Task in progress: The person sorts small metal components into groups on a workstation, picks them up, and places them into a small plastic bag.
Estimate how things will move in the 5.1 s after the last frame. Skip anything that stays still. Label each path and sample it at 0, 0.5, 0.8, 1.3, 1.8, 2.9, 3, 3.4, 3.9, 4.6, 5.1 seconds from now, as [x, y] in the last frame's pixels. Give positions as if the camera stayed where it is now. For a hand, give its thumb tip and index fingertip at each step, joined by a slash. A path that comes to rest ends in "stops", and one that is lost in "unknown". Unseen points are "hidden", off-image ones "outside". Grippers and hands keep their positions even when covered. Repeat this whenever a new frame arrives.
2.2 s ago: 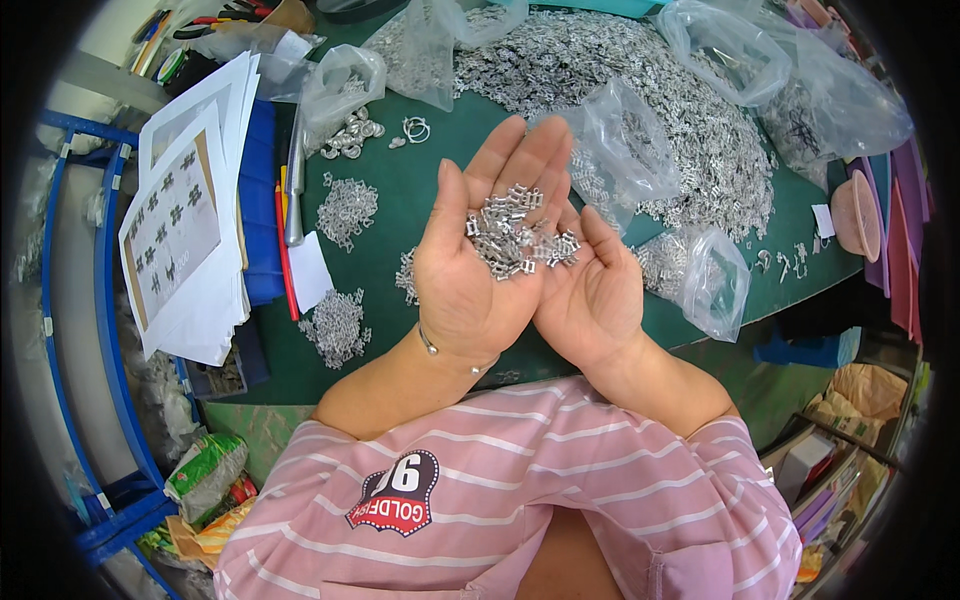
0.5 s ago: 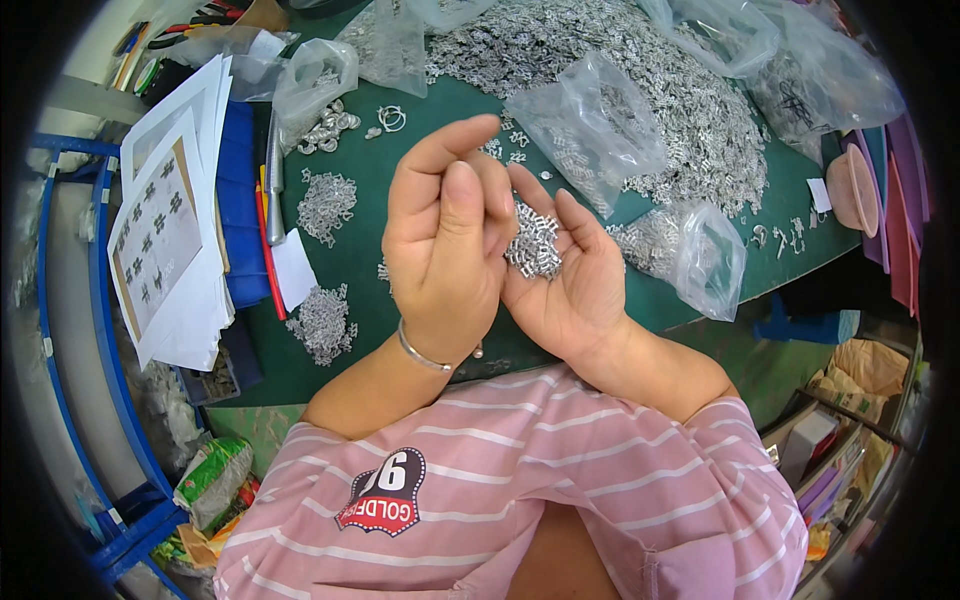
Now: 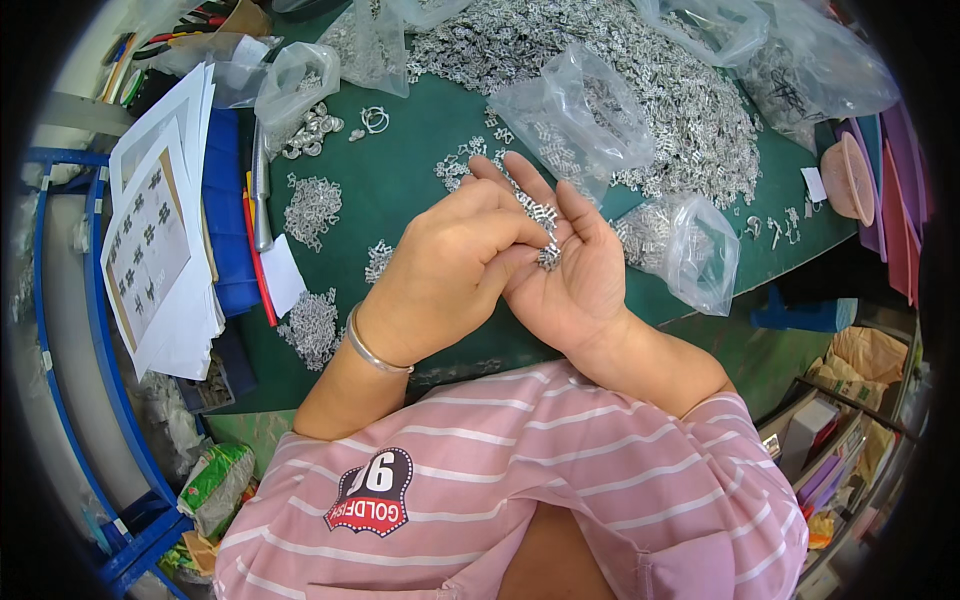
handful of small silver metal links: [542, 228] [543, 226] [542, 225] [526, 180] [520, 172] [564, 200] [579, 199] [505, 233] [499, 228] stops
left hand: [522, 249]/[537, 236] [519, 251]/[534, 231] [522, 249]/[533, 233] [470, 167]/[483, 162] [304, 102]/[308, 96] [473, 183]/[525, 151] [473, 181]/[524, 145] [475, 174]/[531, 139] [474, 173]/[529, 138] [468, 170]/[528, 135] [470, 170]/[523, 134]
right hand: [565, 183]/[507, 158] [567, 181]/[508, 153] [564, 176]/[504, 149] [557, 132]/[487, 111] [558, 127]/[501, 101] [588, 130]/[555, 106] [619, 123]/[585, 95] [662, 156]/[626, 115] [664, 175]/[625, 126] [664, 177]/[641, 117] [689, 186]/[652, 117]

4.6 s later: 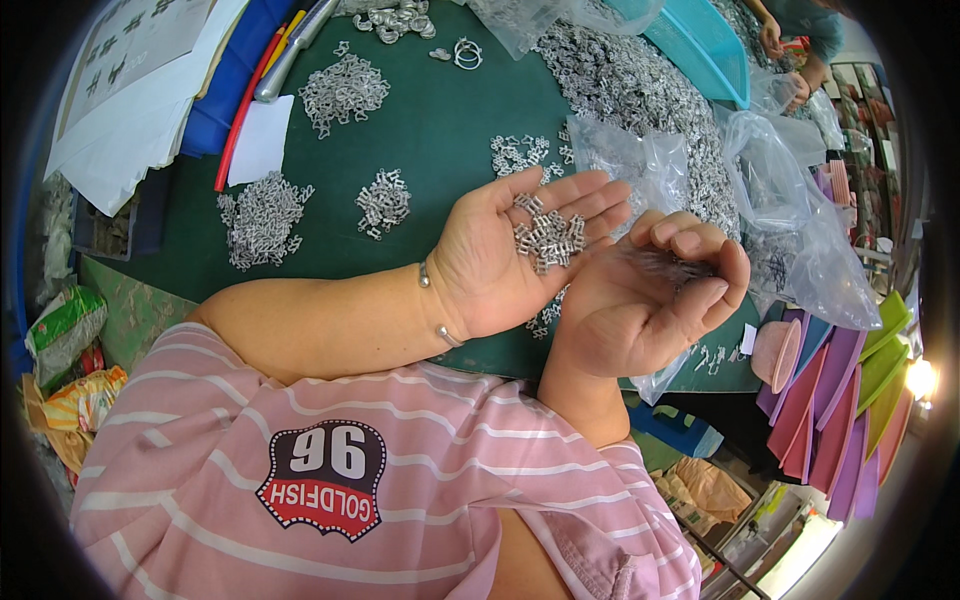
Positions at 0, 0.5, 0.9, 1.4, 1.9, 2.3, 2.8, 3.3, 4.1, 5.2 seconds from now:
handful of small silver metal links: [547, 235] [548, 237] [549, 239] [526, 245] [641, 134] [666, 158] hidden hidden hidden hidden
clear plastic bag of metal links: [630, 160] [630, 160] [630, 160] [630, 160] [644, 193] [631, 184] [645, 180] [645, 180] [642, 160] [749, 332]
clear bag of metal parts with rolled rim: [657, 378] [657, 378] [657, 378] [657, 378] [657, 378] [657, 378] [657, 378] [657, 378] [657, 378] [654, 344]
left hand: [538, 166]/[607, 176] [539, 167]/[603, 172] [541, 169]/[605, 173] [545, 205]/[583, 207] [676, 75]/[667, 113] [740, 122]/[717, 143] [738, 115]/[714, 116] [480, 245]/[490, 232] [533, 188]/[539, 163] [602, 294]/[604, 254]
right hand: [720, 295]/[735, 247] [727, 310]/[737, 250] [724, 311]/[701, 255] [586, 237]/[587, 203] [651, 249]/[665, 230] [659, 220]/[666, 220] [579, 269]/[576, 251] [657, 194]/[666, 183] [672, 175]/[688, 153] [673, 342]/[679, 327]

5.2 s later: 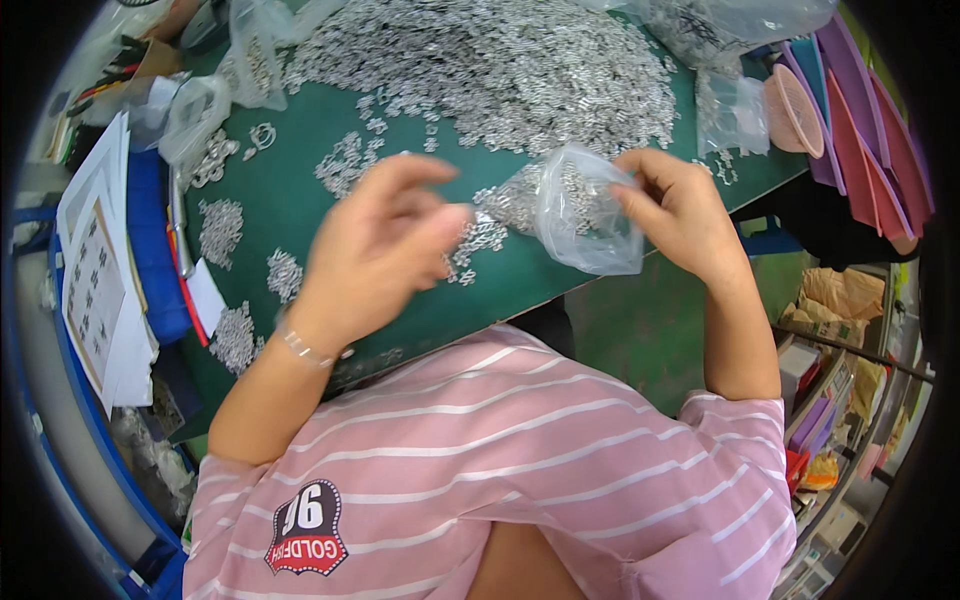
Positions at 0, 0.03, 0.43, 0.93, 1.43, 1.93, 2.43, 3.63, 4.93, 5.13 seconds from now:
clear bag of metal parts with rolled rim: [573, 208] [577, 205] [419, 179] [351, 193] [400, 243] [386, 231] [386, 231] [386, 231] [459, 280] [471, 264]
small cluster of silver metal clasps: [474, 244] [474, 244] [474, 244] [474, 244] [474, 244] [474, 244] [492, 272] [485, 350] hidden hidden
left hand: [446, 214]/[443, 175] [481, 216]/[469, 169] [315, 133]/[335, 103] [268, 192]/[279, 174] [346, 243]/[344, 221] [511, 377]/[538, 377] [505, 287]/[553, 286] [501, 286]/[533, 290] [233, 328]/[227, 337] [236, 325]/[227, 330]
right hand: [621, 186]/[622, 164] [621, 179]/[619, 162] [676, 138]/[658, 105] [459, 259]/[452, 237] [513, 241]/[501, 222] [576, 193]/[567, 175] [556, 268]/[537, 255] [511, 272]/[491, 247] [504, 251]/[503, 234] [502, 260]/[515, 205]

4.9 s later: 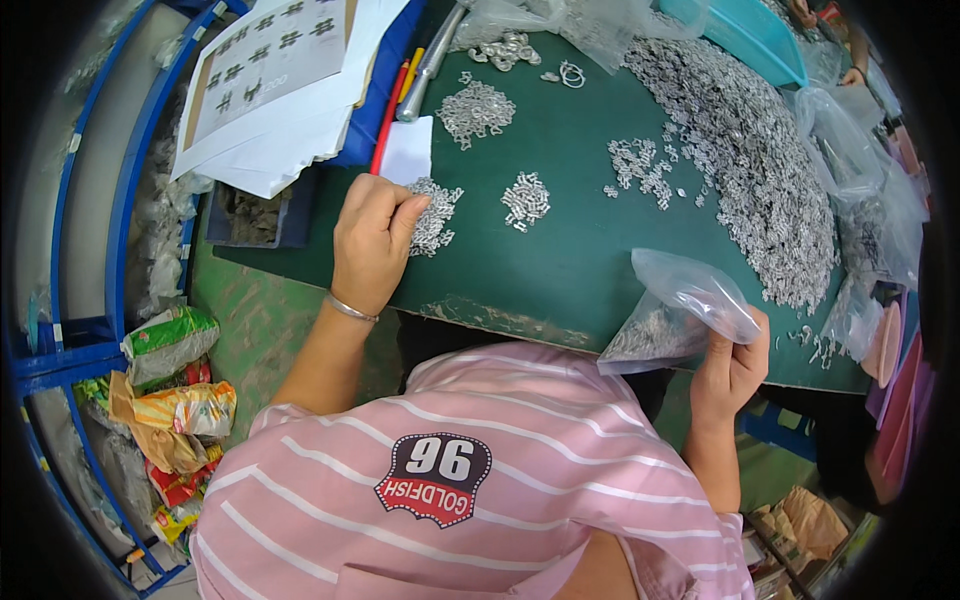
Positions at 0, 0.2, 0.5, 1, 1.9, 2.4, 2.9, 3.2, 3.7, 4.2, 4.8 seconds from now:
clear bag of metal parts with rolled rim: [675, 315] [681, 309] [676, 319] [710, 273] [725, 276] stops
small clear plastic bag: hidden hidden hidden hidden hidden hidden hidden hidden hidden [716, 207] [217, 285]
left hand: [425, 199]/[408, 201] [428, 199]/[415, 196] [386, 191]/[390, 186] [467, 191]/[473, 182] [654, 172]/[662, 155] [648, 169]/[649, 158] [651, 218]/[665, 186] [645, 218]/[655, 194] [634, 208]/[636, 187] [682, 155]/[706, 136] [213, 354]/[187, 368]
right hand: [717, 318]/[718, 305] [701, 322]/[729, 290] [679, 354]/[724, 303] [731, 307]/[746, 303] unknown

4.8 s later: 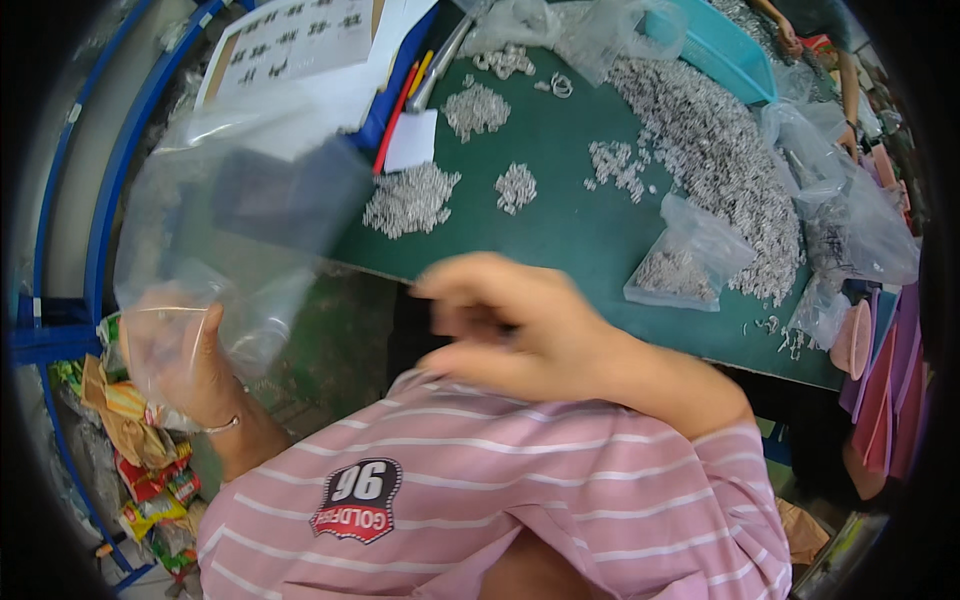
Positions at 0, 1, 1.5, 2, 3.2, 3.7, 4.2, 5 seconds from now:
small pile of silver metal connectors: [516, 187] [516, 187] [516, 187] [516, 187] [516, 187] [516, 187] [509, 208] [494, 254]
small clear plastic bag: [233, 232] [334, 336] [316, 370] [292, 357] [401, 335] [445, 337] [522, 309] [529, 291]
left hand: [220, 297]/[189, 312] [296, 361]/[294, 360] [294, 366]/[293, 359] [288, 339]/[289, 323] [363, 378]/[351, 373] [415, 400]/[386, 380] [484, 365]/[469, 338] [491, 334]/[492, 314]
right hand: [434, 350]/[433, 287] [352, 369]/[337, 367] [323, 345]/[307, 345] [337, 378]/[322, 364] [465, 380]/[461, 369] [549, 221]/[551, 197] [504, 189]/[519, 183] [513, 209]/[509, 239]

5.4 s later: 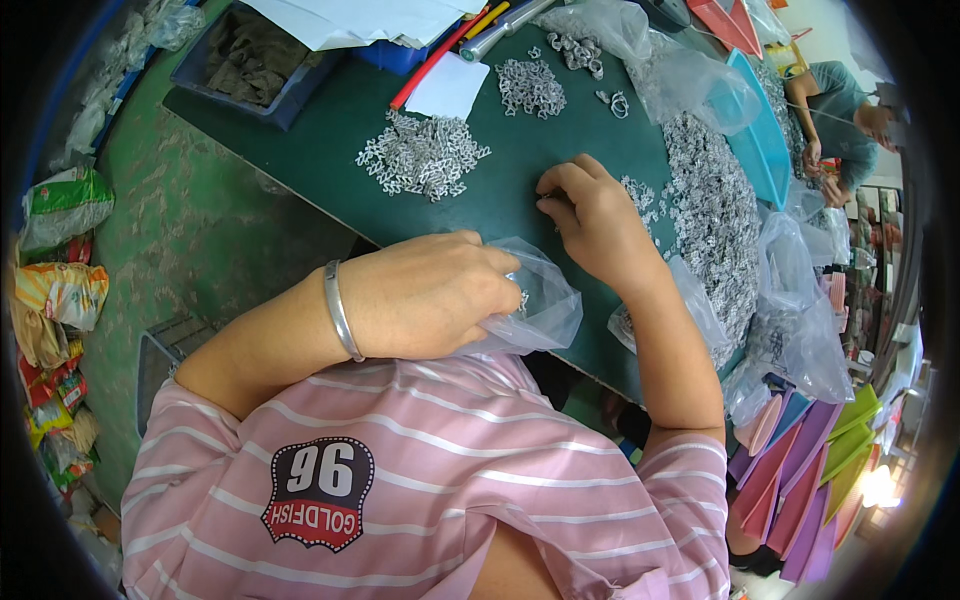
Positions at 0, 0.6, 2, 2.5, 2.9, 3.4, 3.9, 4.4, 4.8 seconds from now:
small pile of silver metal connectors: [518, 297] [520, 298] [519, 301] [523, 303] [522, 297] [517, 296] [521, 294] [594, 276] hidden
small clear plastic bag: [528, 300] [531, 298] [534, 299] [536, 298] [538, 299] [529, 298] [528, 296] [613, 239] [767, 169]
left hand: [473, 332]/[482, 316] [475, 331]/[486, 316] [481, 325]/[487, 314] [481, 326]/[489, 316] [478, 329]/[483, 316] [472, 331]/[475, 316] [470, 328]/[476, 314] [535, 276]/[566, 201] [462, 215]/[473, 200]
right hand: [547, 209]/[549, 191] [564, 256]/[566, 237] [560, 258]/[558, 246] [569, 216]/[577, 208] [568, 223]/[568, 210] [559, 239]/[562, 228] [562, 280]/[559, 267] [668, 292]/[667, 275] [768, 207]/[763, 178]

